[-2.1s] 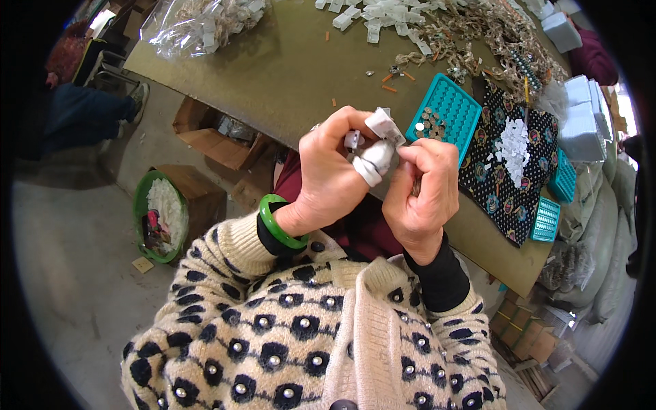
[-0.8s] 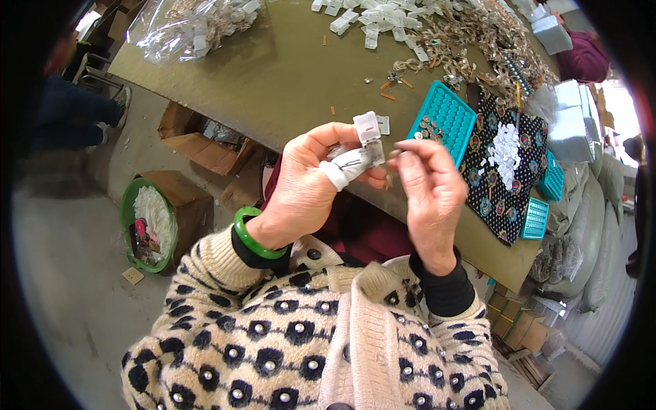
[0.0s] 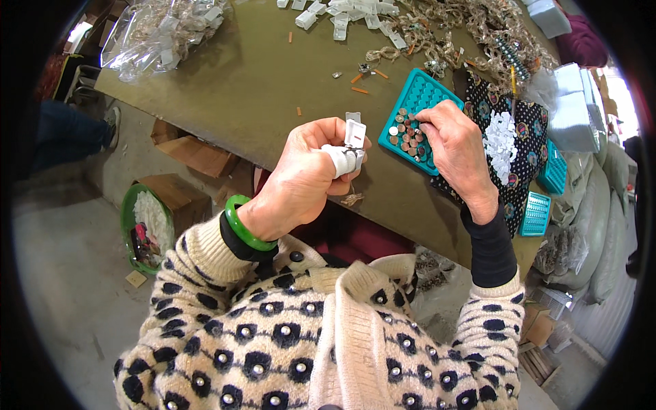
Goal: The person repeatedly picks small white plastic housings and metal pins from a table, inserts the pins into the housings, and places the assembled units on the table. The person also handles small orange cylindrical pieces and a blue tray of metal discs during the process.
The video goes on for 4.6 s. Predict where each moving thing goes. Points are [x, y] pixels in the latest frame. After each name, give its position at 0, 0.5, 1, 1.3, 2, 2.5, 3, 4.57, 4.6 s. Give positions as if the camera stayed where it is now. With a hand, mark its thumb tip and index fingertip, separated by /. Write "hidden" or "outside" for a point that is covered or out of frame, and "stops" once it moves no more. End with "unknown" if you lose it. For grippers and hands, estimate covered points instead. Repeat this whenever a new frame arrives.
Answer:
white hinged plastic housing: [355, 141] [367, 129] [372, 128] [375, 133] [377, 140] [386, 124] [387, 128] [374, 136] [375, 136]
coiled wire with small circuit board: [353, 197] [361, 187] [349, 185] [356, 193] [357, 198] [368, 183] [367, 188] [357, 199] [357, 199]
small metal button cell: hidden [416, 137] [391, 141] [373, 142] [380, 137] [386, 134] hidden hidden hidden
small metal button cell: hidden hidden hidden hidden hidden [418, 120] [386, 137] [375, 146] [377, 145]
left hand: [361, 157]/[361, 148] [361, 143]/[372, 125] [365, 153]/[367, 125] [367, 156]/[369, 132] [370, 151]/[371, 142] [377, 137]/[382, 123] [381, 150]/[381, 129] [366, 158]/[373, 135] [366, 158]/[372, 135]
right hand: [426, 126]/[425, 122] [423, 140]/[424, 137] [399, 146]/[401, 140] [387, 152]/[382, 139] [415, 131]/[415, 124] [422, 123]/[423, 118] [395, 144]/[397, 134] [390, 147]/[386, 138] [391, 147]/[386, 138]

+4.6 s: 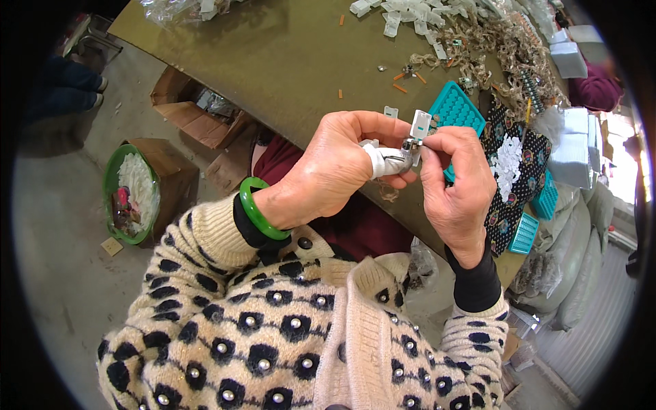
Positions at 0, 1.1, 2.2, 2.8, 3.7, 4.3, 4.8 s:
white hinged plastic housing: [417, 135] [414, 134] [410, 119] [414, 124] [424, 148] [412, 146] [396, 153]
small metal button cell: hidden [429, 142] [416, 130] [407, 140] [418, 160] hidden hidden
left hand: [407, 153]/[412, 134] [407, 141]/[414, 131] [386, 131]/[401, 114] [392, 133]/[404, 121] [401, 143]/[413, 140] [388, 133]/[400, 132] [382, 138]/[383, 144]
right hand: [429, 148]/[431, 139] [435, 151]/[438, 141] [420, 132]/[428, 125] [418, 134]/[423, 124] [436, 139]/[441, 125] [399, 158]/[412, 135] [384, 155]/[402, 131]

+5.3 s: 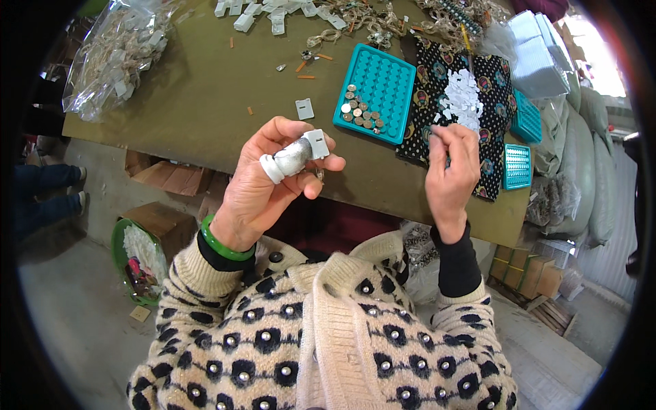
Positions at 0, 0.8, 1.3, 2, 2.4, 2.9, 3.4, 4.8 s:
white hinged plastic housing: [317, 143] [333, 152] [327, 154] [299, 122] [294, 128] [261, 104] [272, 130] [279, 178]
coiled wire with small circuit board: [319, 174] hidden hidden [297, 170] [297, 174] hidden hidden hidden
coiled wire with small circuit board: hidden hidden [308, 54] [308, 54] [311, 27] [326, 94] [316, 115] [345, 143]
small white plastic tab: [434, 129] [365, 149] [336, 147] hidden hidden hidden hidden hidden
left hand: [290, 144]/[306, 128] [310, 145]/[328, 128] [302, 146]/[323, 132] [278, 116]/[297, 101] [283, 118]/[297, 109] [285, 91]/[296, 85] [305, 130]/[308, 111] [279, 131]/[295, 134]
right hand: [428, 139]/[433, 130] [370, 147]/[376, 146] [339, 149]/[343, 145] [323, 54]/[315, 43] [313, 28]/[312, 24] [319, 84]/[306, 57] [324, 114]/[321, 107] [323, 139]/[325, 133]

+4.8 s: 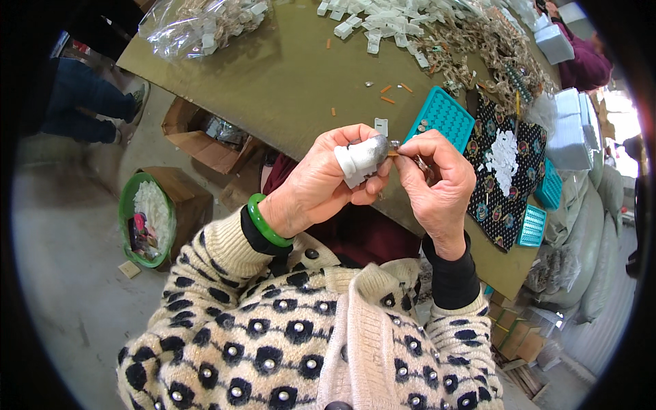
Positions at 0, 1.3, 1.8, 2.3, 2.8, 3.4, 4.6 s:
white hinged plastic housing: [359, 178] hidden hidden hidden hidden hidden [356, 144]
white hinged plastic housing: hidden [357, 42] [385, 54] [409, 148] [407, 171] [404, 141] [387, 134]
coiled wire with small circuit board: [422, 166] [412, 185] [435, 147] [428, 111] [423, 123] [426, 162] [424, 184]
left hand: [374, 139]/[383, 146] [343, 49]/[349, 42] [364, 67]/[363, 60] [387, 140]/[400, 131] [392, 169]/[409, 165] [384, 147]/[400, 133] [390, 150]/[388, 137]
right hand: [399, 158]/[404, 154] [411, 163]/[408, 159] [441, 120]/[438, 110] [428, 120]/[432, 116] [428, 132]/[433, 127] [430, 160]/[436, 154] [411, 164]/[414, 157]

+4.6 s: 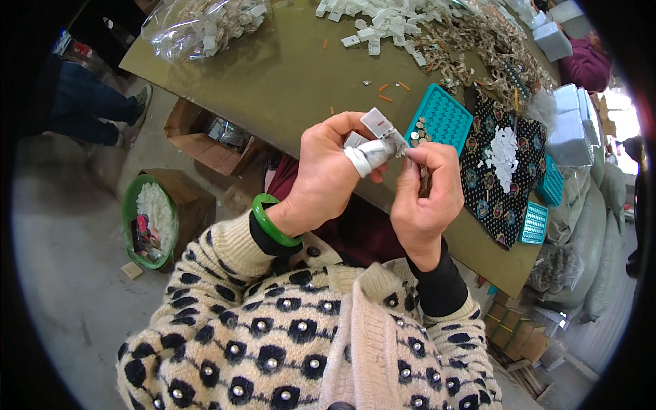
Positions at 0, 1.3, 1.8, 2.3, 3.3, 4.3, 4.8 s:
white hinged plastic housing: [384, 130] [375, 133] [384, 139] [391, 127] [394, 135] [407, 126] [403, 129]
coiled wire with small circuit board: [422, 178] [377, 173] [381, 177] [367, 177] [363, 187] [389, 175] [367, 188]
small metal button cell: hidden hidden hidden [418, 131] [386, 147] [407, 140] hidden
small metal button cell: hidden hidden hidden hidden hidden [415, 134] [399, 144]
left hand: [387, 146]/[386, 133] [371, 143]/[376, 132] [381, 151]/[381, 140] [380, 141]/[386, 124] [388, 151]/[387, 137] [386, 131]/[398, 122] [385, 140]/[392, 129]
right hand: [409, 160]/[412, 153] [420, 121]/[426, 119] [431, 122]/[432, 119] [418, 127]/[424, 126] [395, 162]/[392, 141] [419, 137]/[425, 131] [402, 148]/[409, 141]

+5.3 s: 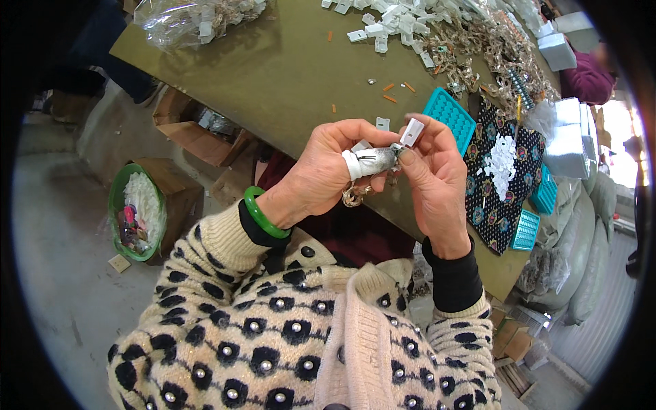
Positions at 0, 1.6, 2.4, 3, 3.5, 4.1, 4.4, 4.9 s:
white hinged plastic housing: [407, 140] [408, 160] [401, 159] [411, 165] [411, 172] [399, 170] [400, 171] [353, 94]
coiled wire with small circuit board: [355, 195] [367, 169] [360, 159] [409, 192] [408, 197] [397, 198] [398, 199] hidden
small white plastic tab: hidden hidden hidden [480, 168] [444, 179] [406, 166] [408, 170] hidden
left hand: [384, 147]/[394, 139] [390, 155]/[395, 154] [381, 150]/[391, 146] [396, 153]/[409, 145] [398, 157]/[415, 151] [390, 158]/[406, 152] [389, 158]/[402, 153] [367, 96]/[360, 79]
right hand: [405, 147]/[410, 120] [393, 163]/[410, 148] [388, 165]/[409, 151] [477, 175]/[481, 169] [452, 181]/[453, 178] [410, 174]/[414, 170] [413, 173]/[417, 170] [416, 182]/[423, 180]

